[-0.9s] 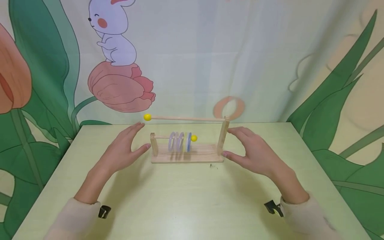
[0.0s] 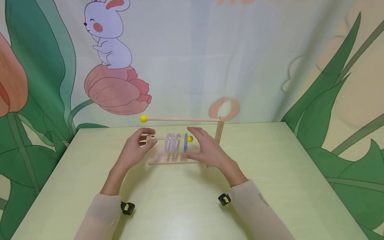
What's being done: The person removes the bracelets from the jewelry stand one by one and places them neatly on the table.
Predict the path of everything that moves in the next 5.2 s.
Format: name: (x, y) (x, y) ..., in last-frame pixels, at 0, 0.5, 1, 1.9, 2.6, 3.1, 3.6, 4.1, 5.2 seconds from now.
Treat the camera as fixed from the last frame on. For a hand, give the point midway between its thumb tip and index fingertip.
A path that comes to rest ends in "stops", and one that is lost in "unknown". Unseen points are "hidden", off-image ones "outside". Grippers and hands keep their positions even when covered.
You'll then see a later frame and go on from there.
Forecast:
blue bangle bracelet: (185, 143) (185, 143) (185, 143) (186, 142) (187, 141) (189, 143) (193, 145) (188, 163) (156, 175)
right hand: (186, 139) (186, 139) (185, 138) (185, 140) (186, 140) (188, 140) (193, 144) (188, 160) (158, 170)

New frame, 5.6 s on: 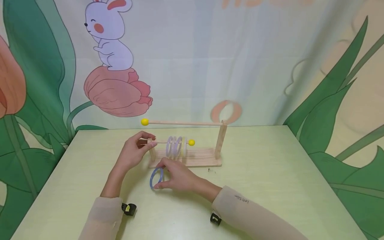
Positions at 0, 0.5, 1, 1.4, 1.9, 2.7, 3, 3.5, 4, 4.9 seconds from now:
right hand: (159, 174) (161, 175) (162, 178) (161, 178) (161, 179) (161, 180) (163, 179) (173, 159) (180, 145) (183, 143)

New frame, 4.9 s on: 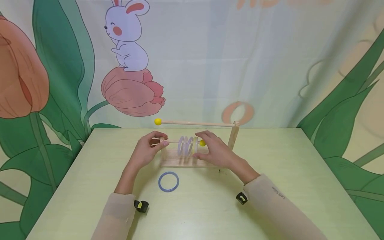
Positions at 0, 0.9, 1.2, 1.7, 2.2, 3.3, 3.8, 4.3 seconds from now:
translucent white bangle bracelet: (197, 147) (197, 146) (198, 146) (198, 145) (201, 146) (205, 158) (199, 168) (191, 174)
right hand: (195, 143) (194, 143) (195, 143) (196, 143) (198, 144) (204, 154) (198, 164) (191, 169)

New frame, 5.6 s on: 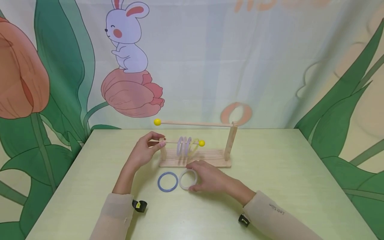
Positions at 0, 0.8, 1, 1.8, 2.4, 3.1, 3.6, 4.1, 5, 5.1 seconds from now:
right hand: (189, 174) (189, 175) (189, 175) (189, 175) (189, 175) (189, 175) (188, 170) (196, 142) (193, 140) (193, 140)

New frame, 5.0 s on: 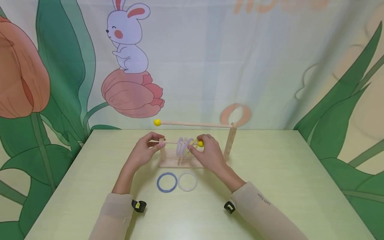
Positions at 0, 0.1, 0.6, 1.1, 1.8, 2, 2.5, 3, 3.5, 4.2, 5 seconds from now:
yellow bangle bracelet: (193, 147) (193, 146) (192, 147) (192, 146) (199, 145) (201, 146) (205, 148) (208, 162) (209, 175) (208, 177) (209, 179)
right hand: (193, 141) (193, 140) (191, 143) (190, 144) (196, 143) (198, 143) (202, 146) (207, 158) (208, 169) stops

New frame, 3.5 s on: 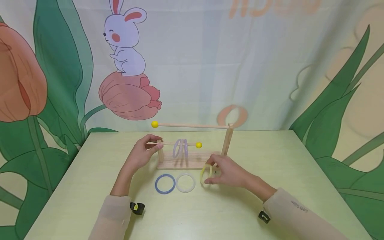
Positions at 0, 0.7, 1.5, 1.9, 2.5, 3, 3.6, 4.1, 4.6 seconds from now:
right hand: (206, 170) (205, 172) (206, 173) (205, 175) (205, 175) (206, 175) (205, 175) (206, 173) (200, 159)

